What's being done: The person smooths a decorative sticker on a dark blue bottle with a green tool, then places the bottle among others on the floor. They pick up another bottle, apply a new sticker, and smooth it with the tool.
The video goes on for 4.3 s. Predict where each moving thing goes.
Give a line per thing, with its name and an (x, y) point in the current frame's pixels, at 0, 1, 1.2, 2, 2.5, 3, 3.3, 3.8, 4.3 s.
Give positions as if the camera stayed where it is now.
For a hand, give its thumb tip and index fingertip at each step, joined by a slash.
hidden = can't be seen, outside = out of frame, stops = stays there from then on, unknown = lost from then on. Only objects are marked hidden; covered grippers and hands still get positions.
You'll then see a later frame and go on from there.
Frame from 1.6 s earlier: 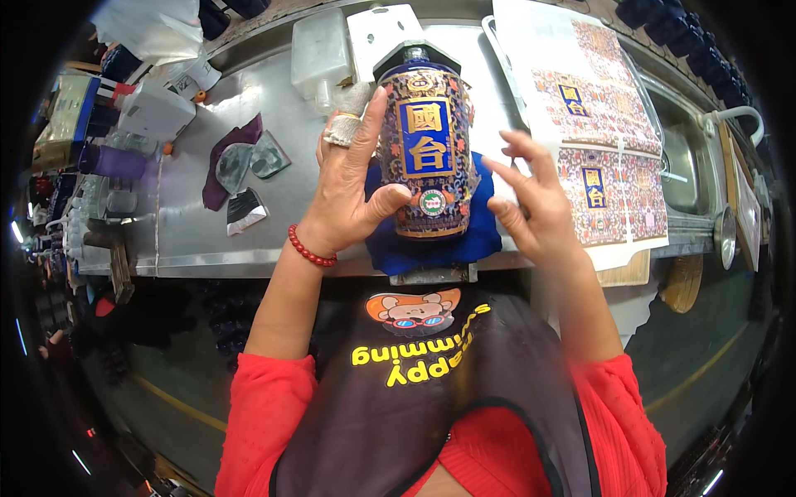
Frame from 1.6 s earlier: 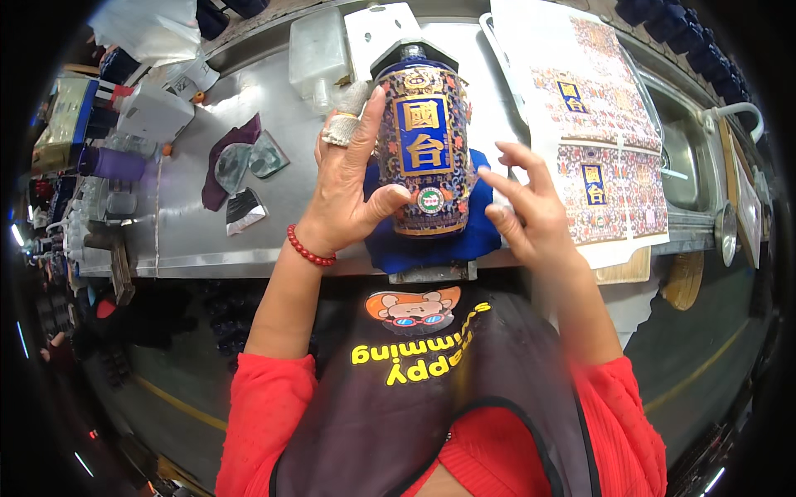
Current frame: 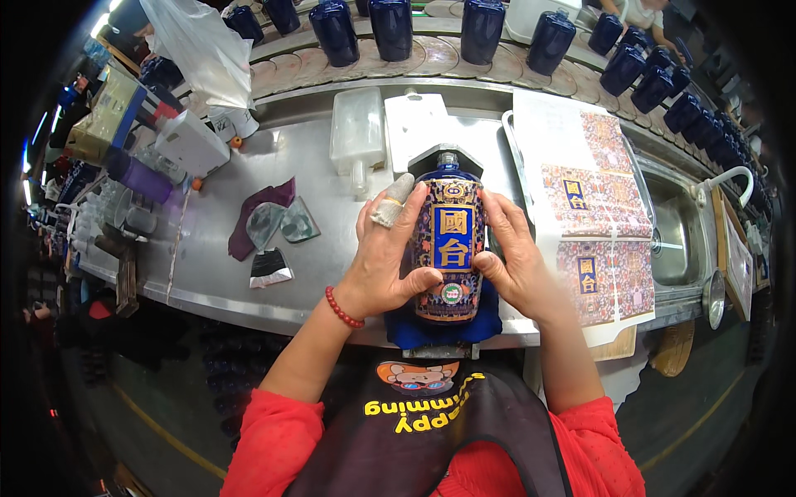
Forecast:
green scraper tool: hidden hidden hidden hidden (487, 251) (515, 232) hidden hidden hidden
left hand: (441, 283)/(420, 189) (431, 305)/(425, 188) (430, 305)/(424, 188) (431, 302)/(408, 189) (450, 298)/(411, 197) (446, 262)/(409, 178) (440, 256)/(406, 180) (458, 278)/(403, 189) (475, 304)/(467, 248)
right hand: (470, 258)/(486, 192) (471, 316)/(479, 200) (474, 317)/(482, 201) (436, 247)/(440, 239) (474, 241)/(491, 231) (508, 217)/(508, 199) (508, 235)/(485, 185) (512, 243)/(506, 194) (485, 308)/(498, 242)

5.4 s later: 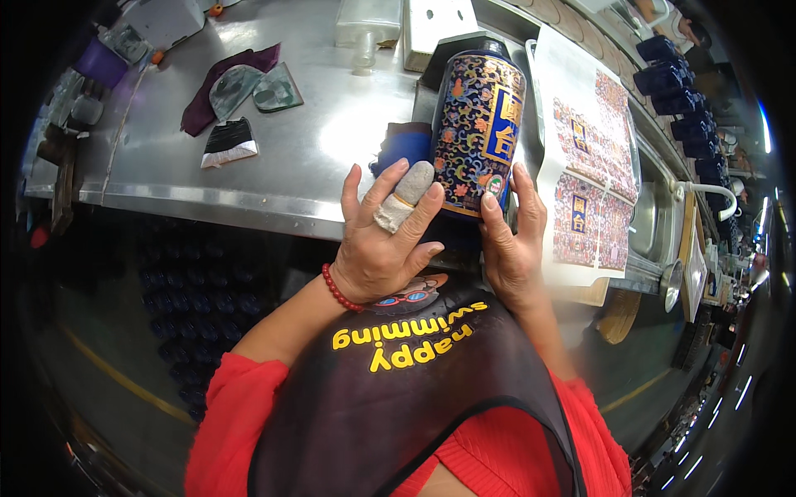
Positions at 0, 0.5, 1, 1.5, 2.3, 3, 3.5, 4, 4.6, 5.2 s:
green scraper tool: hidden hidden hidden hidden hidden hidden (504, 188) (502, 213) hidden hidden
left hand: (439, 246)/(442, 187) (467, 269)/(460, 187) (499, 201)/(448, 85) (500, 153)/(458, 57) (448, 222)/(429, 129) (435, 210)/(472, 194) (438, 222)/(470, 145) (444, 215)/(465, 147) (499, 201)/(501, 95) (511, 209)/(521, 110)
right hand: (484, 221)/(478, 191) (478, 232)/(492, 195) (482, 222)/(495, 192) (474, 226)/(484, 198) (477, 220)/(524, 169) (468, 219)/(508, 171) (456, 222)/(494, 173) (460, 242)/(486, 198) (453, 242)/(490, 188) (453, 242)/(488, 189)

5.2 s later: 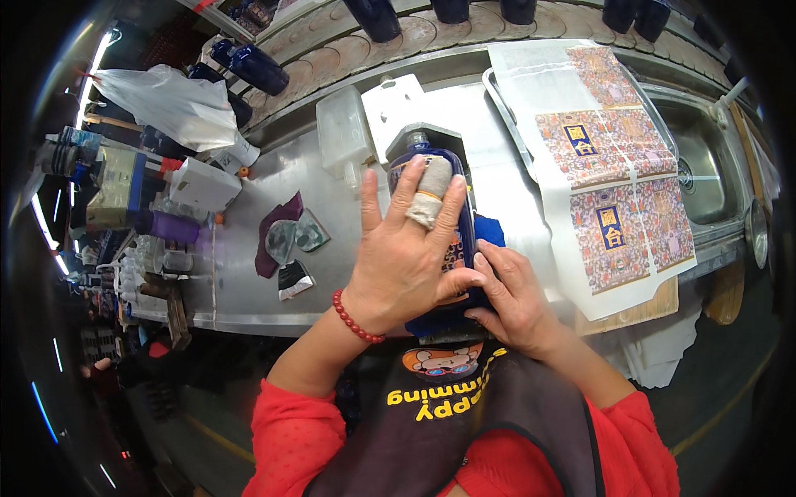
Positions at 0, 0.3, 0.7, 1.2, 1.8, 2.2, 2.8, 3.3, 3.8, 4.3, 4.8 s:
dark blue bottle with ornate floral sticker: (445, 226) (430, 208) (436, 222) (434, 221) (437, 223) (436, 221) (434, 219) (433, 220) (432, 215) (435, 224) (438, 221)
green scraper tool: hidden hidden (516, 278) (458, 231) (492, 192) (499, 225) (496, 313) (498, 281) (499, 279) (460, 286) (456, 228)
left hand: (486, 276)/(457, 179) (507, 316)/(501, 234) (442, 301)/(414, 250) (459, 294)/(407, 227) (465, 295)/(411, 224) (461, 299)/(395, 227) (447, 288)/(434, 243) (443, 292)/(429, 250) (451, 301)/(461, 269) (453, 289)/(407, 226) (456, 285)/(390, 225)
right hand: (476, 313)/(477, 259) (475, 306)/(476, 254) (500, 290)/(504, 244) (454, 217)/(468, 203) (480, 163)/(486, 167) (495, 199)/(499, 198) (503, 319)/(502, 309) (496, 262)/(494, 259) (497, 260)/(496, 257) (490, 294)/(472, 288) (457, 248)/(446, 227)

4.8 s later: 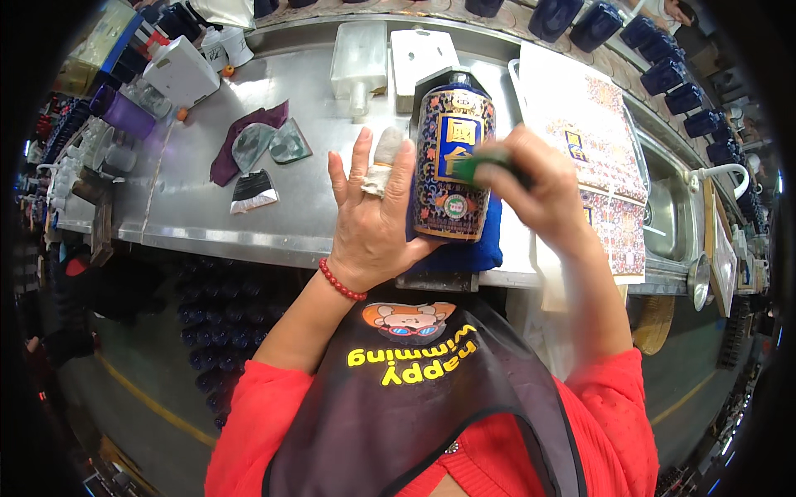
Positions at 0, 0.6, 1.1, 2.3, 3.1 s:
green scraper tool: (483, 166) (451, 69) (474, 251) (451, 187) (487, 221)
left hand: (445, 231)/(410, 146) (440, 238)/(402, 171) (441, 245)/(408, 186) (448, 248)/(409, 171) (444, 244)/(407, 168)
right hand: (476, 186)/(476, 162) (459, 85)/(471, 80) (483, 253)/(475, 243) (478, 191)/(470, 184) (491, 242)/(483, 218)

